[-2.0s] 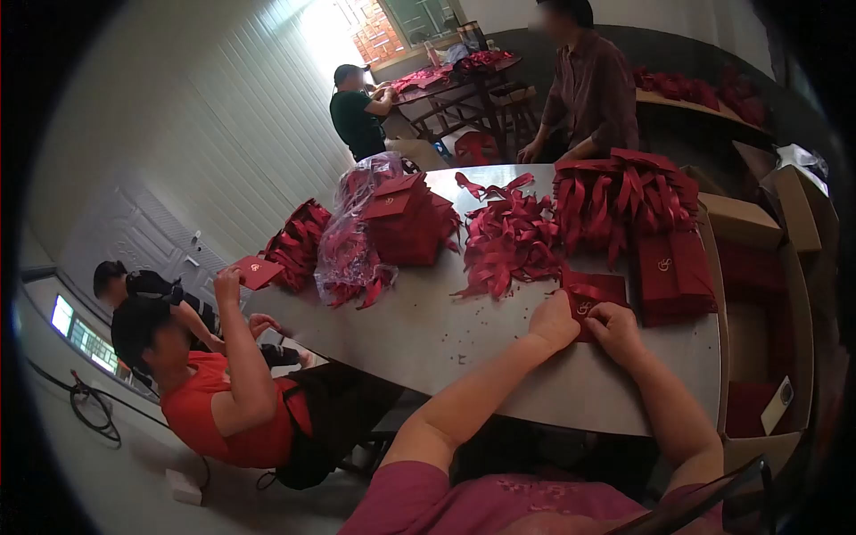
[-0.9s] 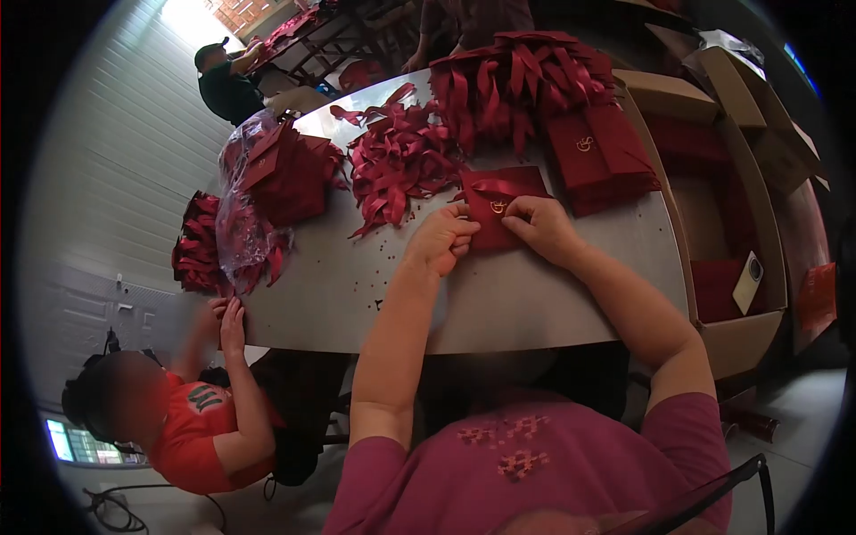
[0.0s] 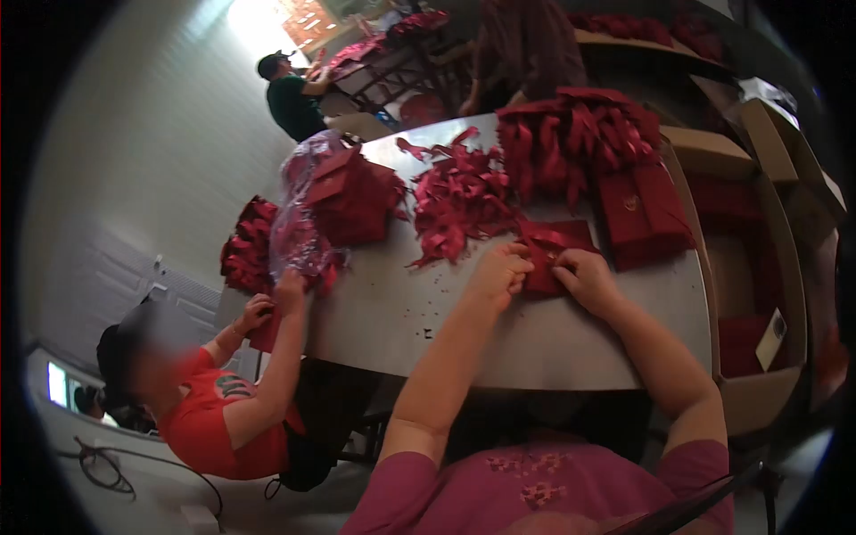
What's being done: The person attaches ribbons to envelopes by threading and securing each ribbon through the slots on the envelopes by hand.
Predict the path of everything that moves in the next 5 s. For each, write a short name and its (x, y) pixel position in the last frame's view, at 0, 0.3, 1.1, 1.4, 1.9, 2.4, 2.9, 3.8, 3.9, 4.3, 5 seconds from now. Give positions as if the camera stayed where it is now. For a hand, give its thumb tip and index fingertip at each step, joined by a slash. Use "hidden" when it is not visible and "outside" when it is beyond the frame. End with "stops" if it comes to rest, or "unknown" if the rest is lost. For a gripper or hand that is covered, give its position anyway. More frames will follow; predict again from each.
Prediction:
red envelope with gold logo: (555, 254) (554, 258) (560, 247) (560, 253) (574, 254) (580, 247) (573, 244) (569, 263) (566, 263) (561, 260) (560, 253)
red satin ribbon: (546, 238) (550, 240) (562, 227) (563, 234) (564, 243) (566, 243) (555, 242) (559, 250) (556, 251) stops
left hand: (532, 264)/(524, 248) (528, 267)/(525, 258) (531, 257)/(527, 249) (535, 262)/(533, 254) (544, 272)/(543, 266) (541, 266)/(543, 258) (541, 269)/(545, 262) (545, 281)/(548, 262) (550, 283)/(552, 264) (544, 282)/(554, 269) (511, 254)/(512, 252)
right hand: (557, 270)/(561, 267) (558, 271)/(561, 268) (555, 266)/(558, 263) (551, 268)/(555, 267) (555, 279)/(558, 280) (556, 273)/(559, 274) (552, 275)/(557, 274) (560, 279)/(560, 278) (564, 282)/(565, 279) (555, 283)/(559, 264) (570, 300)/(570, 235)

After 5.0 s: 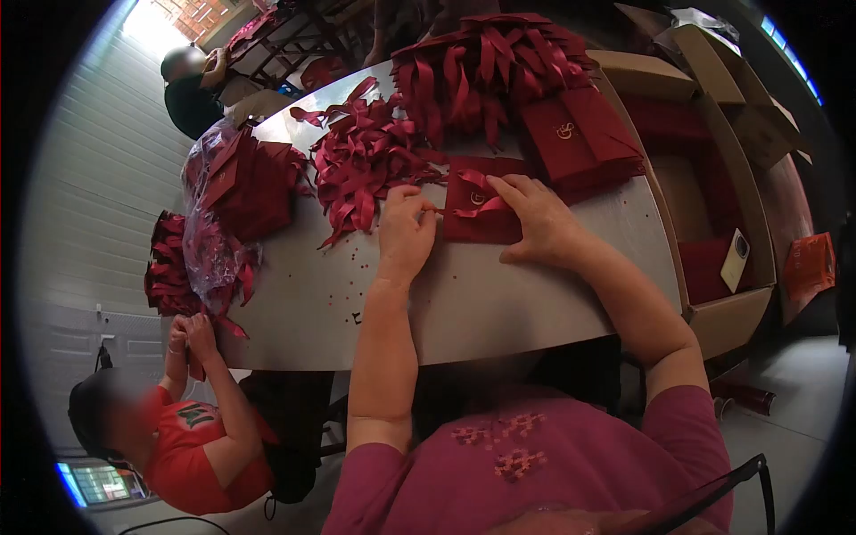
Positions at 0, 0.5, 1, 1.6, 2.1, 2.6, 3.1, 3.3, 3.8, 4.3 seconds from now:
red envelope with gold logo: (486, 201) (487, 204) (481, 232) (463, 243) (466, 246) (456, 249) (456, 249) (449, 240) (472, 278) (488, 271)
red satin ribbon: (475, 201) (486, 199) (477, 239) (452, 254) (440, 256) (405, 266) (392, 279) (372, 283) (351, 332) (409, 285)
left hand: (429, 212)/(429, 208) (437, 205)/(435, 202) (432, 251)/(424, 251) (427, 266)/(419, 266) (412, 267)/(407, 268) (385, 279)/(377, 282) (361, 300)/(356, 303) (344, 301)/(339, 306) (324, 336)/(325, 342) (382, 287)/(374, 293)
right hand: (507, 252)/(494, 177) (509, 225)/(503, 196) (496, 220)/(505, 198) (476, 205)/(470, 198) (486, 183)/(462, 182) (469, 198)/(442, 212) (448, 259)/(436, 223) (448, 302)/(414, 256) (478, 238)/(463, 227) (457, 288)/(453, 250)

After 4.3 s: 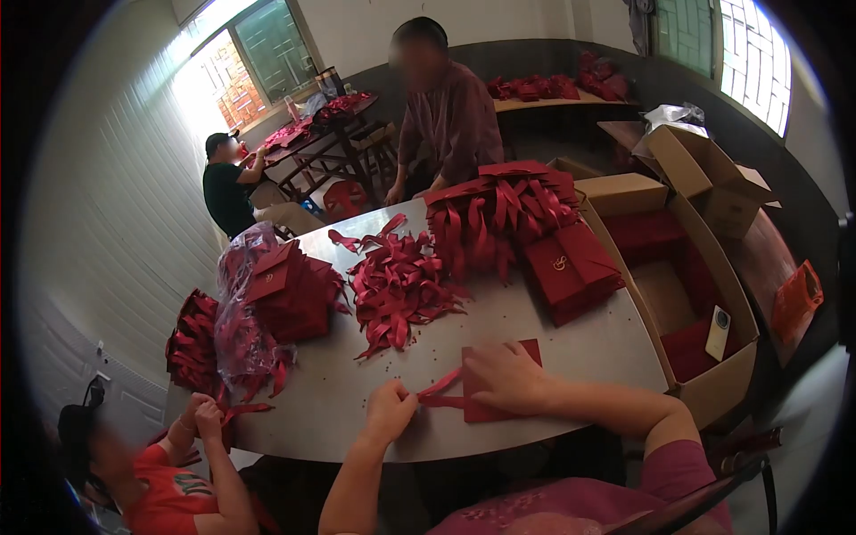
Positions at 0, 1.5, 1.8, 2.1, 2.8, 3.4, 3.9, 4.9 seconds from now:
red envelope with gold logo: (503, 381) (486, 373) (486, 373) (489, 374) (490, 369) (489, 376) (491, 373) (485, 366)
red satin ribbon: hidden (406, 313) (455, 324) (536, 354) (561, 366) (586, 358) stops
left hand: (413, 396)/(404, 401) (450, 355)/(435, 343) (423, 316)/(430, 302) (459, 357)/(470, 345) (461, 346)/(454, 346) (472, 350)/(458, 340) (477, 353)/(463, 348) (460, 339)/(452, 336)
right hand: (479, 394)/(474, 365) (413, 310)/(411, 309) (451, 314)/(442, 315) (506, 346)/(499, 341) (510, 342)/(513, 342) (500, 348)/(500, 346) (497, 360)/(496, 353) (498, 341)/(497, 335)

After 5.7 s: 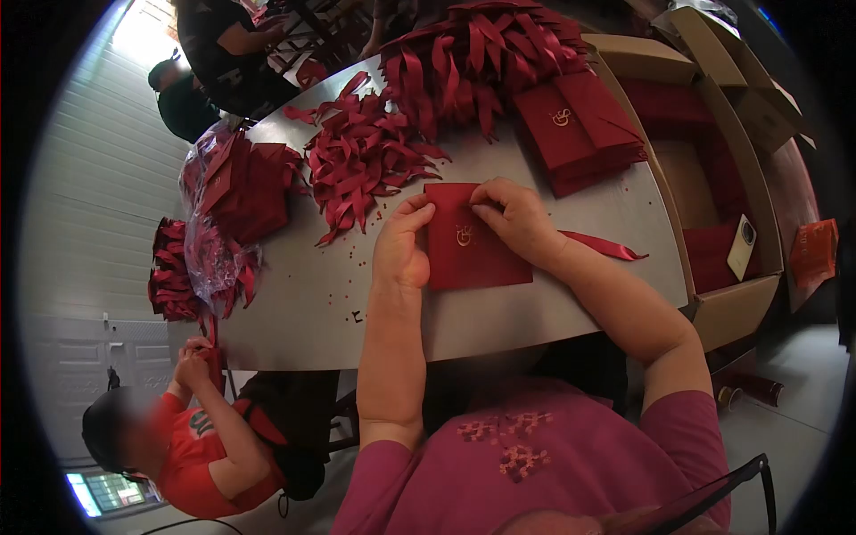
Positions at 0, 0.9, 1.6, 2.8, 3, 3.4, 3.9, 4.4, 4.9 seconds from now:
red envelope with gold logo: (475, 237) (473, 235) (486, 227) (477, 230) (481, 229) (490, 238) (485, 244) (486, 247) (459, 216)
red satin ribbon: (588, 242) (579, 249) (560, 241) (437, 192) (440, 193) (513, 249) (487, 229) (483, 229) (505, 245)
left hand: (431, 203)/(433, 193) (433, 208)/(428, 201) (435, 209)/(433, 199) (433, 209)/(434, 202) (429, 209)/(432, 200) (444, 216)/(450, 200) (443, 222)/(447, 211) (428, 225)/(428, 222) (403, 222)/(401, 222)
right hand: (481, 207)/(478, 200) (461, 210)/(466, 208) (446, 202)/(453, 196) (447, 205)/(448, 195) (448, 201)/(450, 192) (458, 211)/(459, 206) (493, 233)/(494, 233) (491, 223)/(492, 227) (591, 274)/(577, 259)

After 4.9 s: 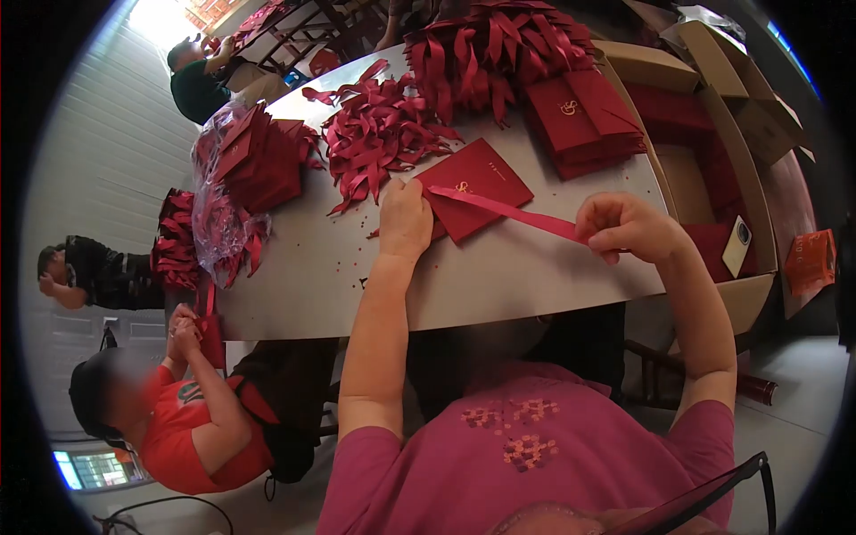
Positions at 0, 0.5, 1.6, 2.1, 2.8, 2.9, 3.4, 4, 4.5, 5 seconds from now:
red envelope with gold logo: (471, 191) (478, 197) (449, 195) (460, 194) (467, 182) (467, 181) (473, 173) (489, 172) (493, 163) (490, 170)
red satin ribbon: (515, 214) (477, 154) (429, 178) (444, 175) (461, 159) (462, 157) (453, 152) (466, 158) (448, 165) (442, 171)
left hand: (417, 194)/(416, 194) (423, 200)/(417, 200) (421, 222)/(401, 210) (426, 218)/(415, 209) (432, 193)/(433, 182) (437, 192)/(439, 176) (449, 201)/(450, 176) (462, 195)/(463, 187) (470, 194)/(468, 187) (463, 191)/(464, 189)
right hand: (594, 243)/(581, 229) (510, 127)/(513, 123) (468, 218)/(470, 211) (464, 212)/(458, 203) (470, 200)/(472, 197) (471, 201)/(473, 197) (474, 198)/(479, 194) (478, 200)/(484, 194) (483, 198)/(488, 194) (477, 204)/(483, 198)

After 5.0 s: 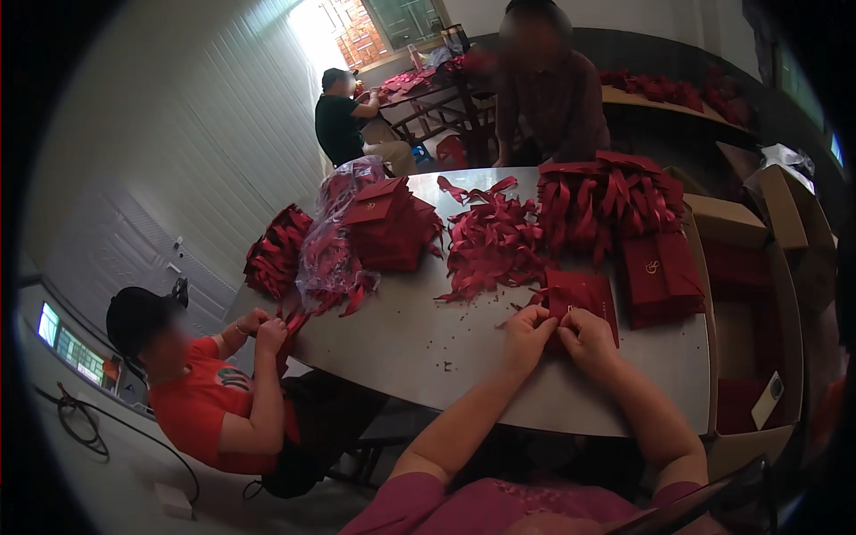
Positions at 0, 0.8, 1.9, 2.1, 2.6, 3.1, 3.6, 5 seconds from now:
red envelope with gold logo: (579, 308) (580, 303) (577, 307) (575, 313) (564, 328) (549, 339) stops
red satin ribbon: hidden hidden hidden hidden hidden (511, 332) (511, 345) (490, 346)
red satin ribbon: (543, 298) (545, 299) (568, 325) (563, 323) (559, 338) (544, 319) (544, 324) (507, 331)
red envelope with gold logo: (659, 269) (659, 269) (659, 269) (637, 276) (601, 290) stops
left hand: (554, 319)/(555, 317) (559, 322)/(559, 318) (552, 332)/(558, 327) (551, 334)/(557, 330) (535, 345)/(538, 343) (507, 354)/(508, 352) (509, 325)/(510, 317) (470, 326)/(472, 323)
right hand: (562, 332)/(567, 328) (568, 329)/(575, 325) (612, 284)/(612, 280) (587, 304)/(589, 300) (595, 296)/(578, 287) (565, 320)/(559, 304) (564, 321)/(558, 300) (567, 312)/(552, 306)

